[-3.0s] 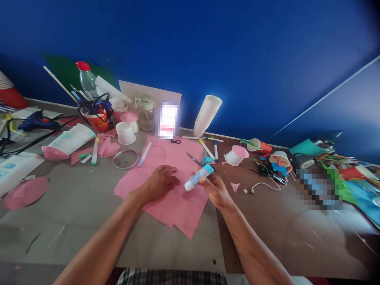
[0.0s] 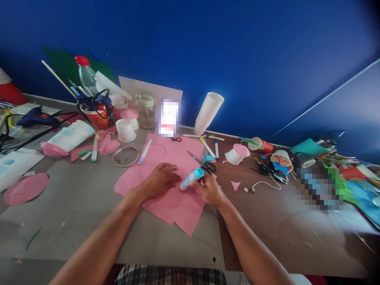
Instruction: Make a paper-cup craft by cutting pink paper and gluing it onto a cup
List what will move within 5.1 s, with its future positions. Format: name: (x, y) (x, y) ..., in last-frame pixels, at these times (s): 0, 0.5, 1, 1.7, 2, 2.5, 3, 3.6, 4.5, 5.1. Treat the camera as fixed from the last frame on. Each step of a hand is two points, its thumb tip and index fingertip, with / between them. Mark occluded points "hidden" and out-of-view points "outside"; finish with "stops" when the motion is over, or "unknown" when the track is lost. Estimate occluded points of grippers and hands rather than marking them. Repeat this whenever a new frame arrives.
glue stick with blue base: (192, 180) (195, 181) (189, 178) (193, 183) (200, 176) (196, 179) (210, 168) (219, 163) (228, 159) (221, 159)
pink paper circle with a slit: (176, 191) (176, 191) (176, 191) (176, 191) (176, 191) (176, 191) (174, 187) (162, 185) (160, 182) (177, 180)
left hand: (174, 181)/(180, 180) (174, 182)/(180, 180) (175, 181)/(180, 181) (173, 182)/(181, 180) (175, 182)/(181, 180) (174, 182)/(181, 181) (173, 182)/(180, 181) (171, 175)/(173, 170) (171, 175)/(170, 171) (173, 169)/(171, 166)
right hand: (188, 181)/(187, 179) (193, 183)/(191, 181) (185, 182)/(185, 177) (190, 187)/(191, 185) (199, 179)/(195, 176) (193, 183)/(192, 180) (211, 172)/(208, 164) unknown

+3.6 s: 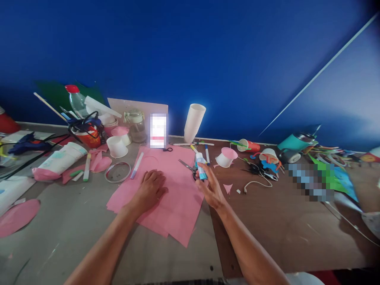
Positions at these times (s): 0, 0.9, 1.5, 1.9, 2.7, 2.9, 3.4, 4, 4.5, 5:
glue stick with blue base: (207, 169) (217, 163) (212, 164) stops
pink paper circle with a slit: (156, 197) (154, 195) (170, 190) (168, 186) (173, 183) (176, 180) (175, 183) stops
left hand: (164, 186)/(166, 181) (164, 186)/(163, 182) (165, 180)/(163, 177) (164, 177)/(159, 167) (167, 178)/(163, 170) (170, 181)/(165, 185) (172, 181)/(167, 186) (173, 185)/(168, 186) (175, 185)/(172, 186) (178, 185)/(175, 189)

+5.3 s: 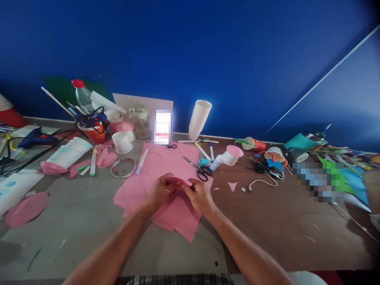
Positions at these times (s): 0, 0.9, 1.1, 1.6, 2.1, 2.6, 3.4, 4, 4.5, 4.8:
pink paper circle with a slit: (179, 182) (181, 176) (181, 181) (180, 191) (182, 189) (180, 183) (181, 180) (181, 181) stops
left hand: (184, 181)/(178, 187) (184, 182)/(176, 191) (180, 183)/(178, 189) (172, 183)/(179, 178) (180, 179)/(179, 174) (174, 173)/(172, 170) (177, 175)/(173, 170) (177, 176)/(174, 171) (174, 173)/(175, 171) (158, 163)/(156, 162)
right hand: (182, 184)/(187, 192) (183, 181)/(190, 190) (183, 183)/(187, 188) (188, 182)/(185, 173) unknown

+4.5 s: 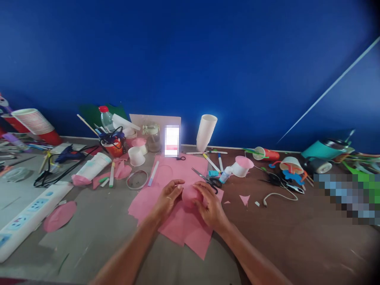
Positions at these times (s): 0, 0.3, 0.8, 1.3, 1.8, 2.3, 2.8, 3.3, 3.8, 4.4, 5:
glue stick with blue base: (226, 175) (226, 175) (226, 175) (226, 175) (226, 175) (226, 175) (226, 175) (226, 174) (230, 173) (199, 173) (192, 170)
pink paper circle with a slit: (191, 196) (194, 195) (193, 197) (195, 196) (204, 193) (200, 192) (194, 190) stops
short white paper cup: (137, 156) (137, 156) (136, 156) (156, 171) (185, 192) (176, 184) (178, 186) stops
left hand: (184, 186)/(184, 183) (169, 176)/(167, 174) (140, 157)/(127, 153) unknown
right hand: (194, 199)/(192, 186) (195, 195)/(192, 188) (195, 199)/(191, 192) (197, 197)/(193, 190) (205, 190)/(203, 181) (201, 191)/(200, 181) (212, 185)/(206, 183) (224, 177)/(227, 180) (222, 175)/(223, 172) (207, 165)/(205, 168) (195, 163)/(196, 168)

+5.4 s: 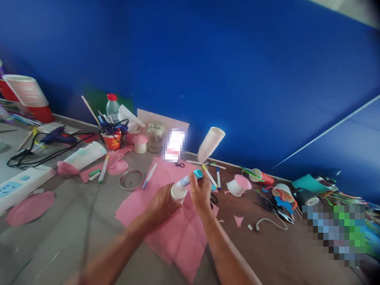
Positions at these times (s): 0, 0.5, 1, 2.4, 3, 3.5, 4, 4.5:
glue stick with blue base: (189, 179) (188, 180) (192, 178) (200, 177) (180, 187) (175, 195) (181, 185) (189, 184)
right hand: (191, 171)/(191, 178) (188, 173)/(190, 178) (192, 171)/(195, 175) (198, 170)/(201, 173) (177, 181)/(179, 181) (179, 182)/(178, 186) (178, 178)/(180, 183) (192, 171)/(190, 179)

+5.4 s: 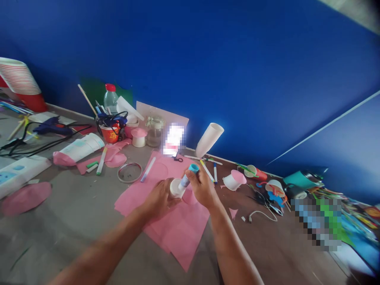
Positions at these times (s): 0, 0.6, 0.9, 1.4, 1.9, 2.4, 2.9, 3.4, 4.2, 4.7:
glue stick with blue base: (188, 177) (194, 175) (183, 180) (188, 177) (187, 177) (182, 176) (184, 180) (189, 175) (191, 180) (196, 173)
right hand: (188, 168)/(187, 174) (189, 169)/(190, 173) (180, 173)/(181, 179) (184, 175)/(186, 176) (184, 173)/(185, 176) (179, 173)/(179, 173) (180, 175)/(185, 179) (184, 173)/(187, 175) (186, 172)/(189, 176) (198, 162)/(195, 168)

